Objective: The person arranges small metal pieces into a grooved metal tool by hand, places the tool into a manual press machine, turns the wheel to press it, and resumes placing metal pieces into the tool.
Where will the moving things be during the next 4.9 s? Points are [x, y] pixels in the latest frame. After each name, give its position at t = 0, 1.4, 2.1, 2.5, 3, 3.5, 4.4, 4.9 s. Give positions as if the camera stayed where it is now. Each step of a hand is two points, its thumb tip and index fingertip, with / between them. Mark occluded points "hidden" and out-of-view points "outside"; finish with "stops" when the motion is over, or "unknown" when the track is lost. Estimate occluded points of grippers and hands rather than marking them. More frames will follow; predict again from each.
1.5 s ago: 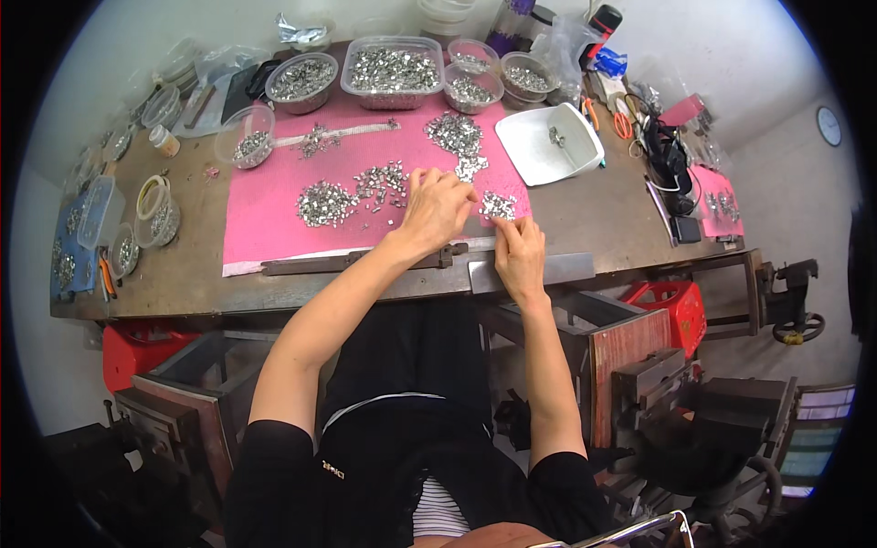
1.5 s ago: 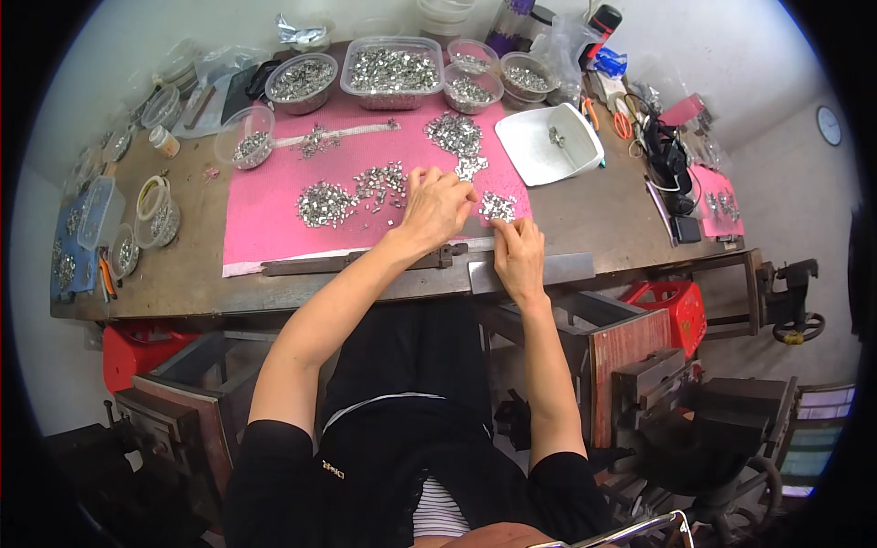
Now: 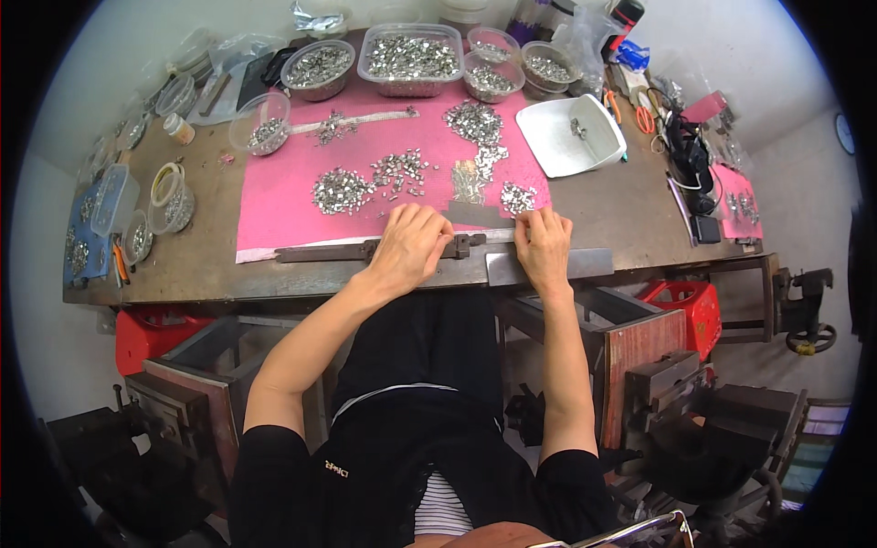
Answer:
left hand: [443, 237]/[443, 232] [502, 208]/[499, 204] [436, 246]/[433, 241] [431, 239]/[432, 234] [444, 244]/[433, 226] [412, 243]/[415, 237] [435, 249]/[429, 234] [425, 245]/[427, 236]
right hand: [519, 221]/[521, 217] [517, 228]/[519, 222] [525, 220]/[527, 218] [516, 222]/[516, 219] [517, 227]/[521, 223] [454, 242]/[458, 238] [505, 171]/[505, 168] [500, 171]/[500, 170]

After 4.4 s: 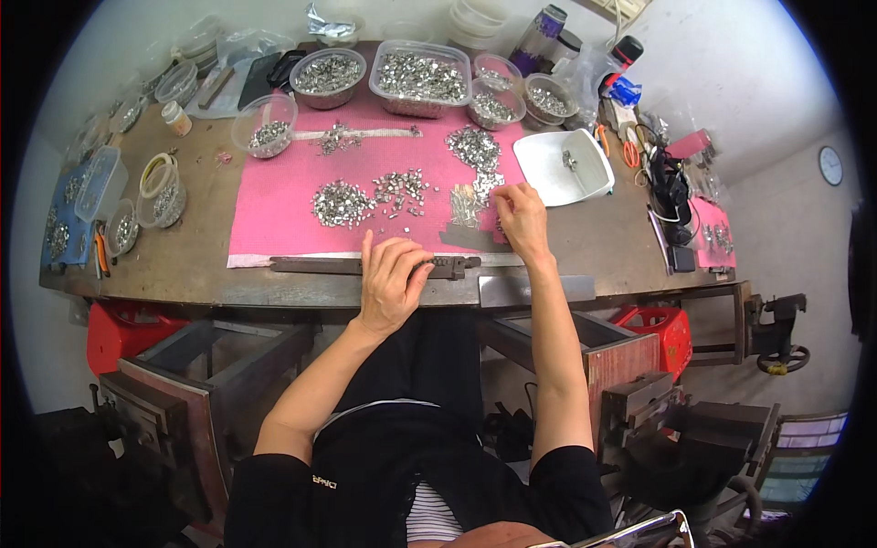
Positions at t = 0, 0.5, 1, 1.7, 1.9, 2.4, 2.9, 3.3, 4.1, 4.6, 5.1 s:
small silver metal piece: hidden hidden hidden hidden hidden hidden [440, 228] [402, 247] [405, 255] [391, 262] [391, 262]
left hand: [431, 268]/[427, 253] [421, 264]/[425, 255] [420, 262]/[427, 249] [440, 270]/[442, 261] [440, 268]/[440, 259] [442, 294]/[448, 289] [431, 229]/[429, 224] [398, 250]/[398, 245] [401, 253]/[400, 249] [384, 255]/[383, 242] [401, 266]/[371, 224]
right hand: [499, 196]/[499, 193] [494, 195]/[494, 195] [460, 264]/[457, 257] [466, 260]/[466, 254] [469, 259]/[469, 252] [475, 257]/[475, 250] [475, 254]/[476, 248] [437, 235]/[436, 229] [454, 263]/[457, 262] [454, 260]/[457, 255] [435, 245]/[438, 238]

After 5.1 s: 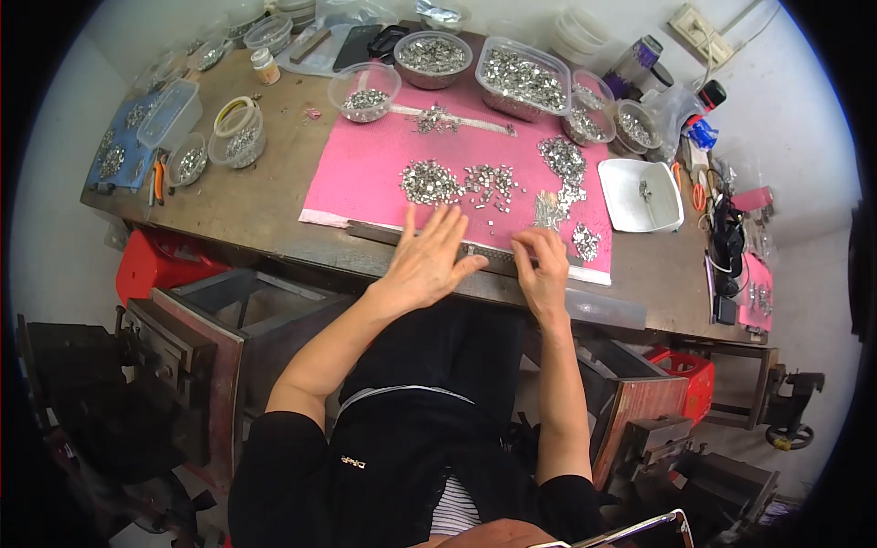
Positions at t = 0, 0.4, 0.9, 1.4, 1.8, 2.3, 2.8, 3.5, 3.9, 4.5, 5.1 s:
small silver metal piece: hidden hidden hidden hidden hidden hidden hidden hidden hidden [441, 198] [473, 243]
left hand: [478, 257]/[454, 210] [432, 210]/[428, 206] [438, 205]/[437, 200] [434, 202]/[432, 197] [442, 207]/[441, 202] [472, 247]/[471, 240] [472, 252]/[471, 245] [438, 204]/[437, 199] [432, 207]/[431, 202] [438, 203]/[434, 198] [467, 244]/[466, 240]
right hand: [514, 244]/[518, 239] [466, 204]/[469, 199] [494, 240]/[497, 237] [490, 262]/[489, 254] [459, 215]/[462, 210] [498, 239]/[504, 235] [494, 260]/[498, 255] [464, 200]/[466, 196] [466, 207]/[468, 205] [510, 259]/[515, 256] [503, 264]/[505, 256]

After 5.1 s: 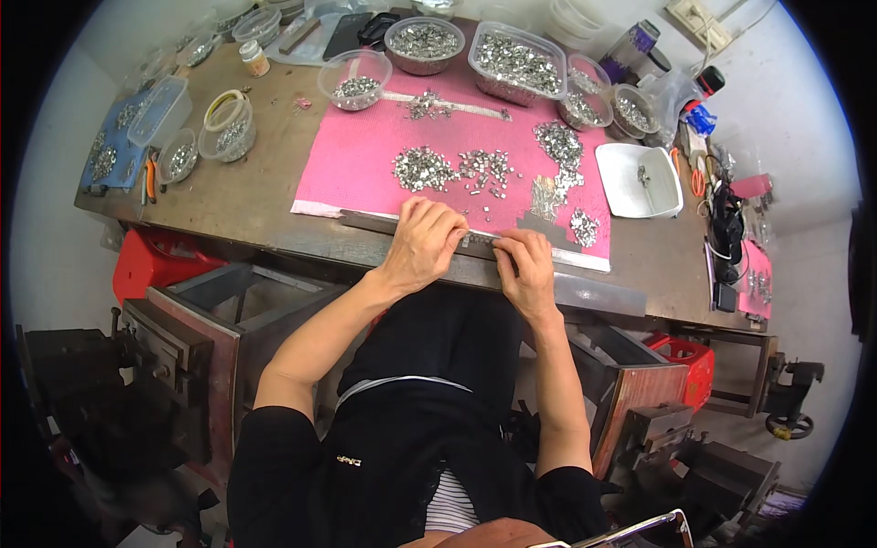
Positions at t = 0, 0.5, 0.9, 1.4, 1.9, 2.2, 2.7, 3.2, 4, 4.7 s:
small silver metal piece: [467, 230] [470, 233] [484, 235] [499, 240] [496, 240] [492, 240] [496, 243] [494, 239] hidden hidden
left hand: [461, 231]/[459, 227] [464, 234]/[461, 230] [472, 237]/[471, 232] [488, 247]/[487, 241] [481, 249]/[485, 239] [482, 257]/[486, 246] [483, 249]/[484, 240] [487, 248]/[492, 229] [431, 200]/[432, 190] [433, 196]/[435, 192]
right hand: [498, 251]/[500, 243] [490, 245]/[494, 239] [492, 247]/[495, 242] [510, 245]/[511, 239] [510, 245]/[511, 239] [509, 246]/[509, 240] [508, 247]/[509, 241] [507, 246]/[508, 239] [482, 207]/[481, 203] [465, 205]/[464, 201]

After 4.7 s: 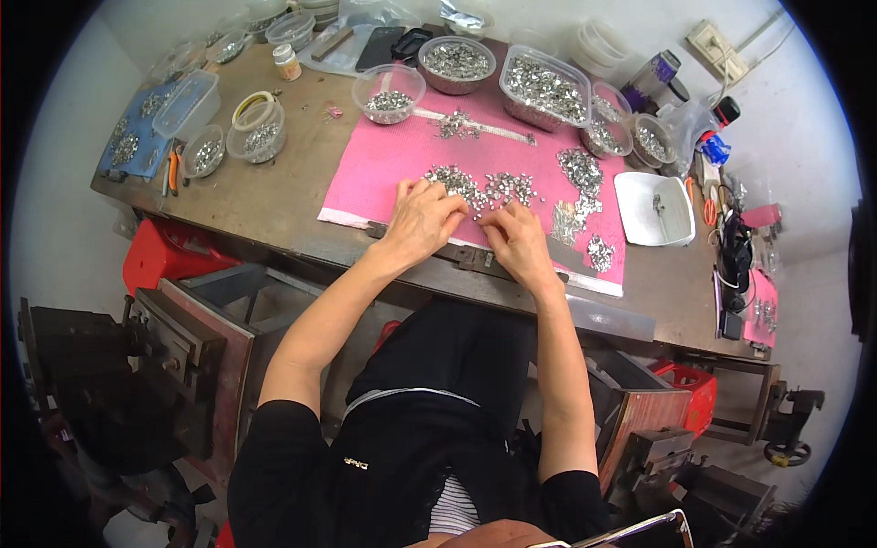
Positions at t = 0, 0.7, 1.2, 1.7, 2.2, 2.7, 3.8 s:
left hand: [457, 214]/[459, 210] [449, 212]/[452, 209] [451, 216]/[451, 214] [469, 218]/[472, 214] [498, 236]/[498, 234] [489, 233]/[491, 228] [485, 226]/[486, 219]
right hand: [488, 225]/[487, 221] [483, 226]/[486, 223] [531, 267]/[535, 264] [547, 271]/[547, 265] [547, 271]/[549, 265] [552, 272]/[552, 268] [515, 214]/[517, 211]

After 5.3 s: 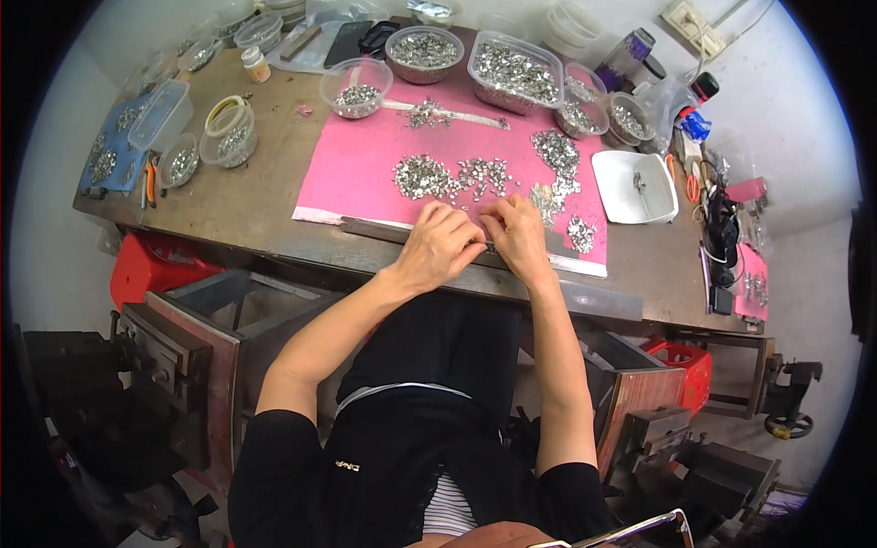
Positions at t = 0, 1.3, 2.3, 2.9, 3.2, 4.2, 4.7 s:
small silver metal piece: hidden hidden hidden [503, 183] [504, 184] [496, 246] hidden
left hand: [480, 247]/[476, 240] [474, 245]/[473, 236] [487, 204]/[487, 198] [491, 195]/[492, 189] [488, 198]/[491, 192] [487, 255]/[489, 243] [493, 252]/[491, 244]
right hand: [485, 217]/[487, 212] [489, 254]/[495, 233] [503, 221]/[507, 214] [498, 219]/[506, 218] [498, 219]/[505, 217] [501, 256]/[505, 248] [508, 207]/[507, 202]

